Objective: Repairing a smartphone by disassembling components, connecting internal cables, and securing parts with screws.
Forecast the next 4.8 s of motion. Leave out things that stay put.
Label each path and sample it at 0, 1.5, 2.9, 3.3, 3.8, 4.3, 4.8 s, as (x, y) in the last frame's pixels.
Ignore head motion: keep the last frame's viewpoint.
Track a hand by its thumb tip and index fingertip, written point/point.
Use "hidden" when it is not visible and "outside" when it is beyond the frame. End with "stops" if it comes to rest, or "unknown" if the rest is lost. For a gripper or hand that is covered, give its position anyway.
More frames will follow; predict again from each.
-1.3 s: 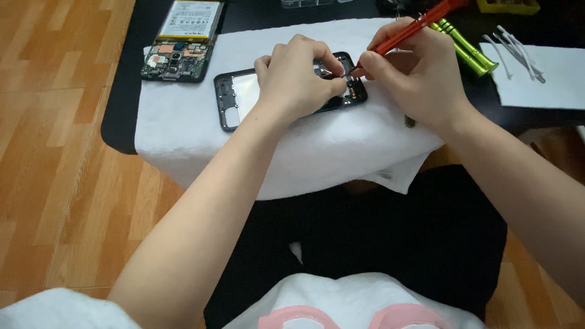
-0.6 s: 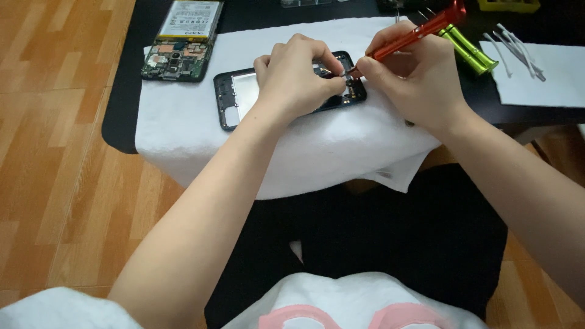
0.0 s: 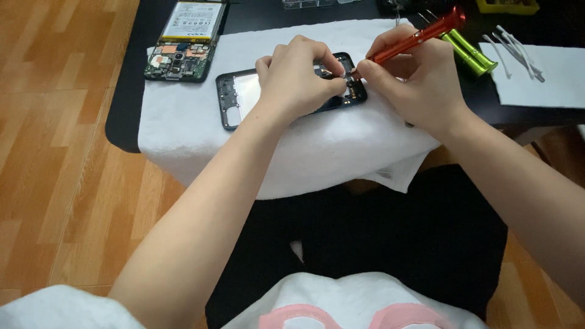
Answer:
left hand: (341, 86)/(343, 81) (342, 86)/(344, 80) (345, 82)/(343, 82) (334, 76)/(344, 80) (340, 80)/(344, 81) stops

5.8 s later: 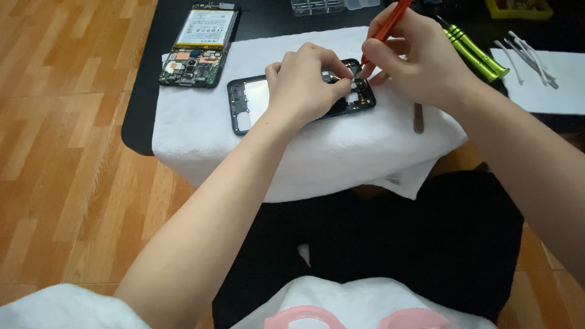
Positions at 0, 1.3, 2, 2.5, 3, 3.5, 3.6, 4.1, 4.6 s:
red precision screwdriver: (387, 27) (414, 51) (414, 100) (413, 100) (414, 100) (418, 90) (418, 80) (397, 14) (402, 25)
right hand: (364, 49)/(369, 44) (367, 74)/(372, 67) (375, 100)/(378, 89) (374, 101)/(378, 91) (375, 102)/(378, 93) (377, 99)/(379, 88) (377, 95)/(376, 83) (364, 58)/(367, 54) (372, 45)/(372, 56)

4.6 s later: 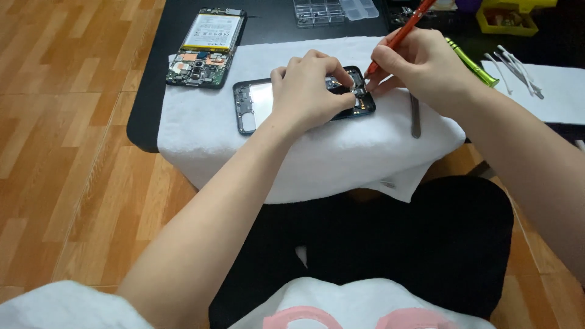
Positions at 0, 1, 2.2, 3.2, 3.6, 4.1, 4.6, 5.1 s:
red precision screwdriver: (401, 34) (394, 36) (374, 26) (364, 22) (363, 26) (372, 27) (374, 30) (366, 33)
left hand: (351, 97)/(352, 90) (352, 97)/(352, 90) (357, 96)/(352, 91) (358, 78)/(350, 88) (357, 82)/(347, 88) (352, 87)/(348, 90) stops
right hand: (373, 52)/(372, 62) (369, 52)/(369, 65) (356, 62)/(357, 61) (359, 48)/outside (362, 39)/outside (356, 44)/outside (358, 52)/outside (351, 65)/outside

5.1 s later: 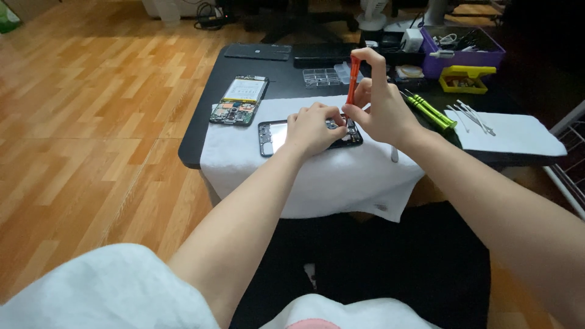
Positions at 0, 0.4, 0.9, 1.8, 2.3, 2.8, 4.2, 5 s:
left hand: (346, 127)/(344, 130) (345, 128)/(344, 130) (346, 129)/(344, 130) (346, 130)/(345, 132) (345, 132)/(344, 132) (346, 132)/(345, 131) (326, 125)/(342, 116) (337, 142)/(337, 100)
right hand: (343, 110)/(352, 55) (347, 108)/(352, 53) (350, 103)/(352, 53) (354, 103)/(361, 51) (346, 107)/(357, 54) (342, 109)/(360, 55) (340, 105)/(359, 53) (346, 104)/(358, 56)

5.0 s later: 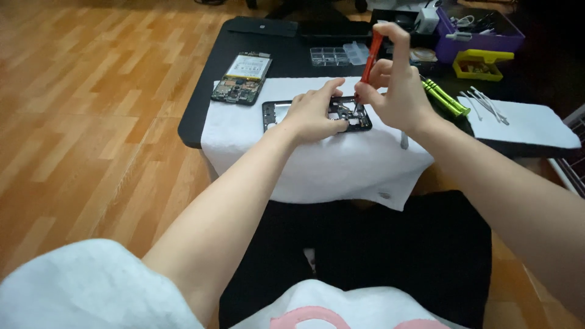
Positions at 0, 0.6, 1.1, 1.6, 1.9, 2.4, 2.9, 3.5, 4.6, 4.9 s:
red precision screwdriver: (368, 69) (361, 67) (369, 69) (365, 70) (375, 65) (442, 71) (420, 75) (409, 114) stops
left hand: (344, 126)/(346, 82) (345, 124)/(346, 84) (355, 134)/(345, 85) (355, 133)/(344, 84) (356, 134)/(346, 84) (360, 135)/(358, 71) (345, 136)/(342, 110) (342, 131)/(342, 133) stops
right hand: (357, 86)/(374, 32) (347, 86)/(365, 32) (364, 84)/(371, 30) (358, 88)/(371, 32) (357, 79)/(385, 31) (425, 73)/(470, 48) (404, 80)/(443, 48) (388, 96)/(394, 86) (402, 57)/(406, 58) (407, 59)/(412, 62)

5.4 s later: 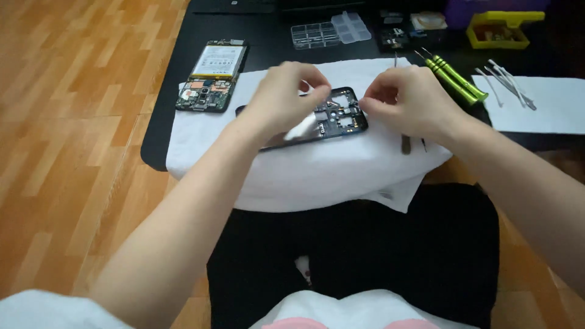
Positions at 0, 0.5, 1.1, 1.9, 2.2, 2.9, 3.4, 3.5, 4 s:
small metal bracket: hidden (351, 108) (350, 109) (353, 108) (351, 107) (357, 105) (360, 93) (358, 95) (353, 107)
left hand: (325, 95)/(328, 94) (339, 112)/(348, 107) (341, 111)/(346, 96) (340, 111)/(346, 111) (340, 111)/(345, 111) (340, 110)/(345, 104) stops
right hand: (362, 105)/(364, 103) (360, 111)/(362, 108) (363, 130)/(358, 122) (370, 136)/(359, 122) (366, 124)/(361, 116) (365, 109)/(348, 99) (363, 105)/(350, 97) (362, 104)/(349, 96) (360, 108)/(351, 101)

